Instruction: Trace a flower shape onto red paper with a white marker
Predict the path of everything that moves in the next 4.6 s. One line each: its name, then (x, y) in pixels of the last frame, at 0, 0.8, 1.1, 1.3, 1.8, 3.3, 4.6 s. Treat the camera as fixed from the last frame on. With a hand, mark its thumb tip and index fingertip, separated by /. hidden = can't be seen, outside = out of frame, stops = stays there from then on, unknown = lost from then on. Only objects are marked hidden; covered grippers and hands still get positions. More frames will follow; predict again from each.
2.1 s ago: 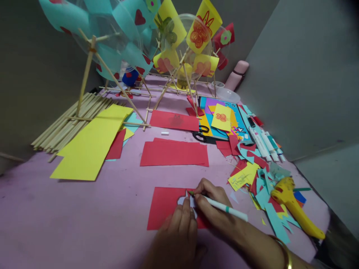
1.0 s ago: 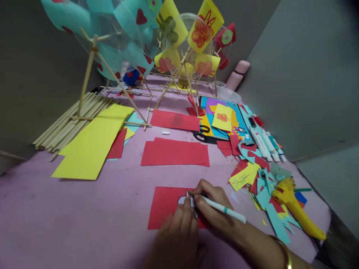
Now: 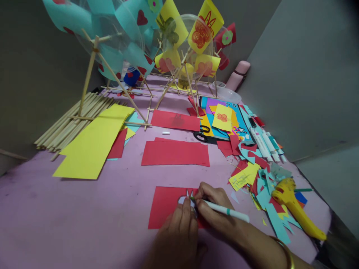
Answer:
white marker with green tip: (220, 209) (220, 208) (221, 208) (221, 208) (221, 206) (226, 197) (222, 203)
right hand: (201, 204)/(201, 206) (202, 204)/(201, 207) (202, 205)/(201, 207) (202, 205)/(201, 207) (201, 200)/(202, 204) (204, 192)/(206, 197) (204, 200)/(205, 203)

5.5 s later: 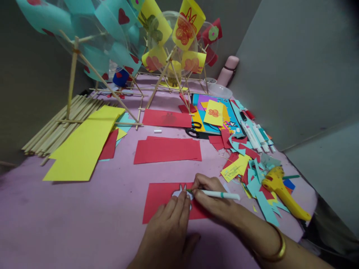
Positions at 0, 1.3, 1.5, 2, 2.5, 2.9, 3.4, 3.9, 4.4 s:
white marker with green tip: (214, 194) (215, 194) (215, 194) (220, 195) (223, 200) (224, 204) (225, 211) (225, 212) (230, 212)
left hand: (189, 229)/(190, 198) (190, 230)/(190, 199) (190, 229)/(190, 199) (188, 229)/(190, 200) (188, 229)/(190, 199) (189, 230)/(191, 200) (193, 228)/(192, 201) (186, 214)/(191, 198) (182, 202)/(194, 196)
right hand: (197, 194)/(198, 196) (196, 194)/(197, 196) (198, 193)/(198, 195) (202, 194)/(203, 197) (206, 197)/(205, 198) (206, 199)/(206, 201) (206, 204)/(205, 206) (205, 205)/(204, 209) (206, 205)/(206, 209)

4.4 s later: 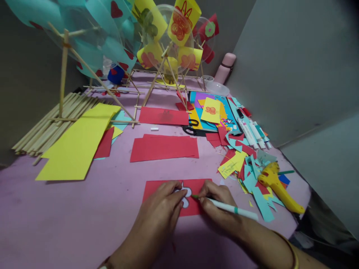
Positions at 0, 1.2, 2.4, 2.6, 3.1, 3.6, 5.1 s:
white marker with green tip: (226, 207) (218, 209) (224, 203) (221, 208) (217, 208) (218, 208) (219, 224)
right hand: (202, 202)/(203, 205) (199, 201)/(197, 207) (204, 199)/(202, 202) (201, 203)/(201, 206) (197, 201)/(197, 206) (199, 201)/(198, 206) (199, 210)/(199, 216)

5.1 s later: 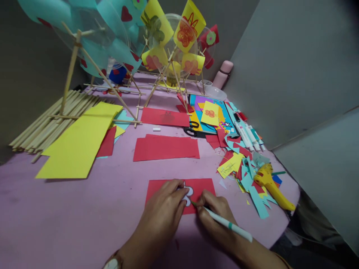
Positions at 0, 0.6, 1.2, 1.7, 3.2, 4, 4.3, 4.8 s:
white marker with green tip: (221, 220) (222, 223) (218, 225) (216, 226) (223, 222) (226, 219) (224, 222) (224, 224)
right hand: (201, 208)/(202, 213) (203, 211)/(203, 217) (196, 210)/(197, 219) (195, 211)/(195, 218) (202, 209)/(203, 215) stops

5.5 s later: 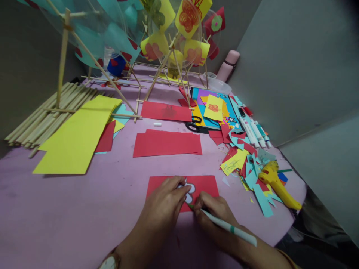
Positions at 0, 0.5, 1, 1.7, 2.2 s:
white marker with green tip: (222, 223) (219, 223) (217, 223) (237, 207) (215, 202)
left hand: (184, 194)/(194, 191) (185, 194)/(195, 190) (185, 194)/(194, 190) (175, 188)/(188, 182) (182, 195)/(179, 182)
right hand: (200, 207)/(201, 217) (197, 206)/(197, 215) (195, 208)/(196, 215) (209, 187)/(211, 191) (204, 189)/(200, 188)

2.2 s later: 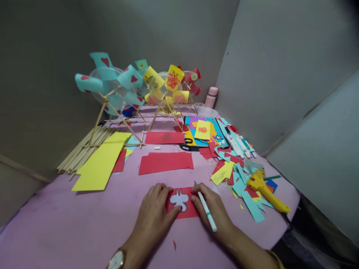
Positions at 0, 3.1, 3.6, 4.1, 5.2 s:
white marker with green tip: (205, 207) (210, 202) (211, 208) (213, 210) (198, 229)
right hand: (195, 196)/(192, 196) (198, 186)/(196, 189) (196, 192)/(195, 195) (199, 194)/(197, 197) (184, 216)/(184, 222)

